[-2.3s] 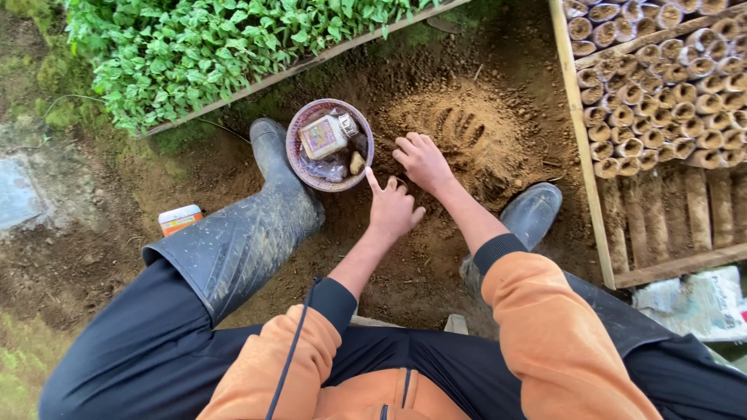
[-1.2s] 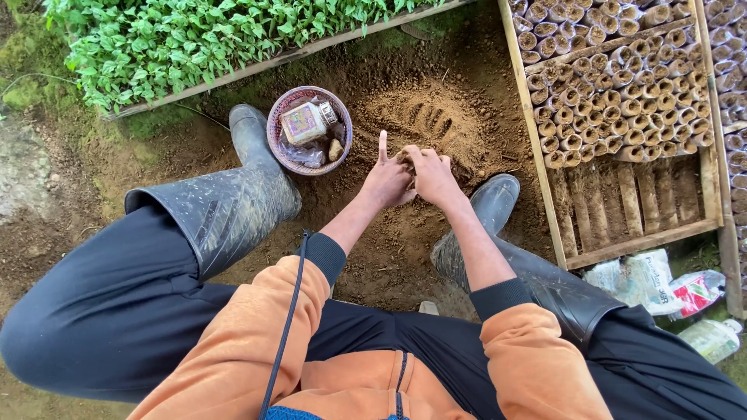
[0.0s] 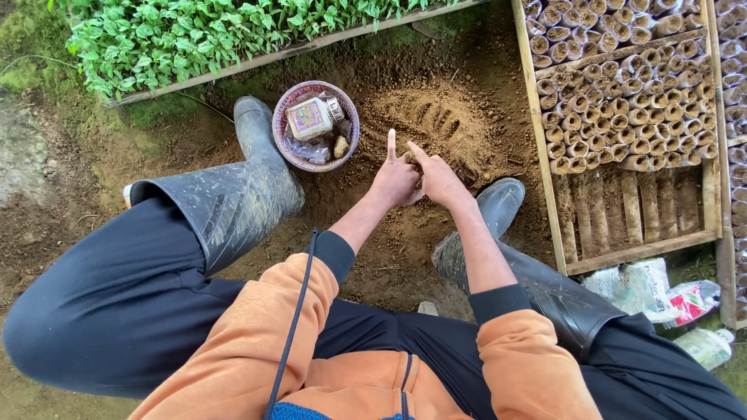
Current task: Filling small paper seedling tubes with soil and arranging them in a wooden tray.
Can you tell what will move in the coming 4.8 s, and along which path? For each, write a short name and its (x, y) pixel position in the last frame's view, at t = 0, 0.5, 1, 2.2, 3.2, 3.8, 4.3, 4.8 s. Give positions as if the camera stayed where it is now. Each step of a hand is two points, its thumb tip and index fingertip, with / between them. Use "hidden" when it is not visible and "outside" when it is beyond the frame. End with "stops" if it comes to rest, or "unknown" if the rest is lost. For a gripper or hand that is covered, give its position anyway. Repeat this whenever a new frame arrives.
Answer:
small seedling tube: (412, 162) (413, 162) (414, 166) (405, 155) (391, 145) (420, 144) (421, 140) (417, 139)
left hand: (419, 188)/(415, 173) (419, 190)/(409, 179) (419, 192)/(411, 181) (398, 133)/(413, 144) (387, 126)/(399, 140) (417, 130)/(427, 140) (424, 128)/(428, 136) (423, 124)/(428, 134)
right hand: (426, 176)/(407, 139) (425, 166)/(425, 138) (431, 174)/(413, 166) (416, 159)/(416, 143) (438, 162)/(431, 152) (429, 146)/(442, 126) (417, 153)/(419, 134) (419, 153)/(421, 142)

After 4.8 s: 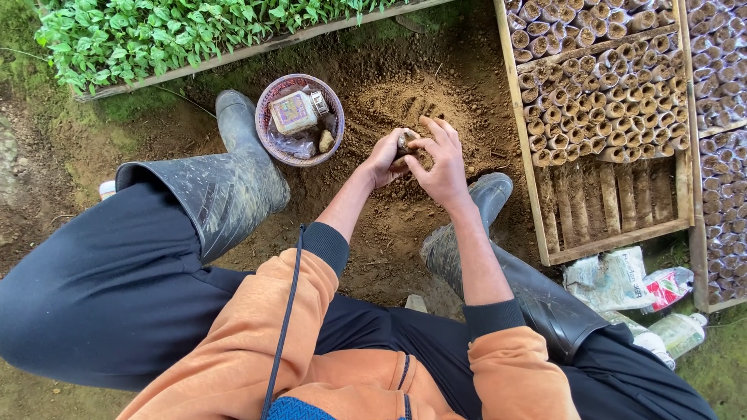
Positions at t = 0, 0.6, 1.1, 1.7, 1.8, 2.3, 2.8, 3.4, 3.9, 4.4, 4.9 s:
small seedling tube: (406, 142) (408, 140) (402, 140) (397, 139) (395, 139) (381, 134) (375, 130) (405, 144) (416, 141) (412, 135) (415, 131)
left hand: (412, 128)/(416, 137) (413, 123)/(413, 135) (405, 127)/(413, 135) (397, 123)/(408, 134) (396, 123)/(406, 132) (383, 116)/(392, 126) (375, 114)/(383, 123) (402, 125)/(413, 135) (414, 126)/(425, 130) (410, 120)/(419, 129) (409, 115)/(423, 125)
right hand: (408, 156)/(410, 146) (405, 147)/(409, 141) (398, 156)/(400, 139) (402, 148)/(406, 128) (395, 152)/(399, 130) (418, 136)/(413, 117) (415, 159)/(412, 155) (407, 150)/(414, 129) (410, 150)/(418, 142) (410, 146)/(417, 138) (408, 142)/(414, 140)

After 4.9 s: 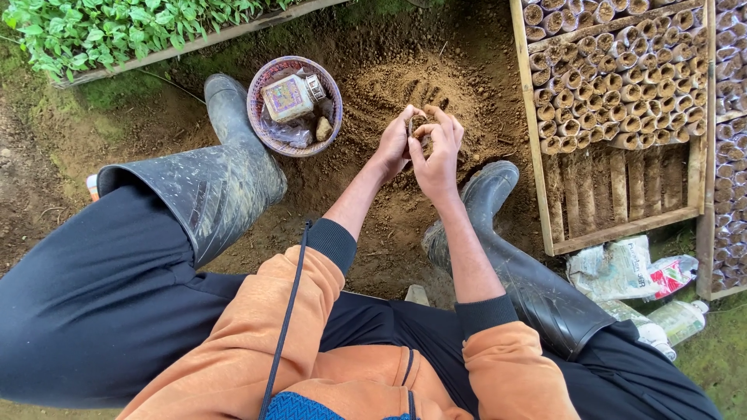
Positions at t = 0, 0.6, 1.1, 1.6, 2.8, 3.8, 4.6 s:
small seedling tube: (418, 125) (408, 126) (396, 121) (385, 119) (407, 129) (410, 133) (361, 108)
left hand: (412, 106)/(426, 118) (410, 108)/(419, 121) (393, 99)/(405, 112) (383, 98)/(397, 111) (412, 107)/(416, 127) (414, 111)/(419, 128) (359, 87)/(373, 98)
right hand: (410, 137)/(416, 135) (402, 145)/(408, 117) (412, 147)/(415, 114) (413, 153)/(408, 139) (433, 138)/(412, 113) (426, 145)/(407, 130) (422, 100)/(421, 79)

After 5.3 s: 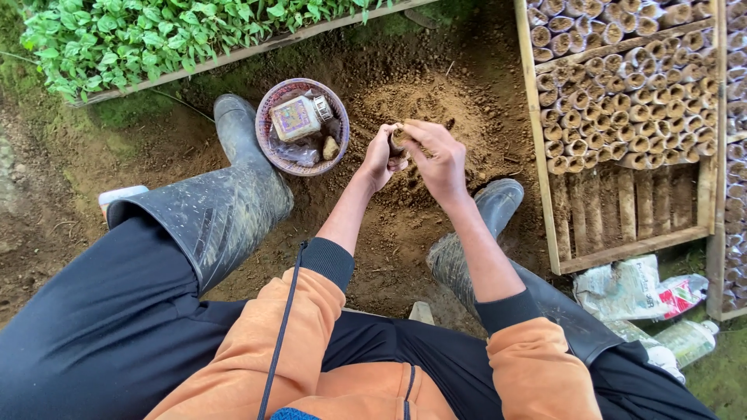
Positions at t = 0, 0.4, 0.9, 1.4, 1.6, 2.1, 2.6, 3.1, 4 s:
small seedling tube: (398, 139) (419, 151) (413, 163) (411, 160) (413, 160) (416, 158) (414, 154) (411, 152) (414, 161)
left hand: (395, 128)/(405, 137) (422, 132)/(428, 145) (413, 140)/(406, 169) (411, 134)/(407, 162) (418, 135)/(413, 158) (421, 137)/(411, 161) (418, 137)/(419, 151) (414, 134)/(425, 147) (404, 139)/(426, 142)
right hand: (403, 138)/(402, 124) (415, 169)/(417, 144) (414, 176)/(414, 148) (408, 175)/(408, 152) (409, 175)/(407, 150) (410, 174)/(404, 151) (406, 174)/(408, 146) (407, 170)/(408, 144) (413, 172)/(414, 141)

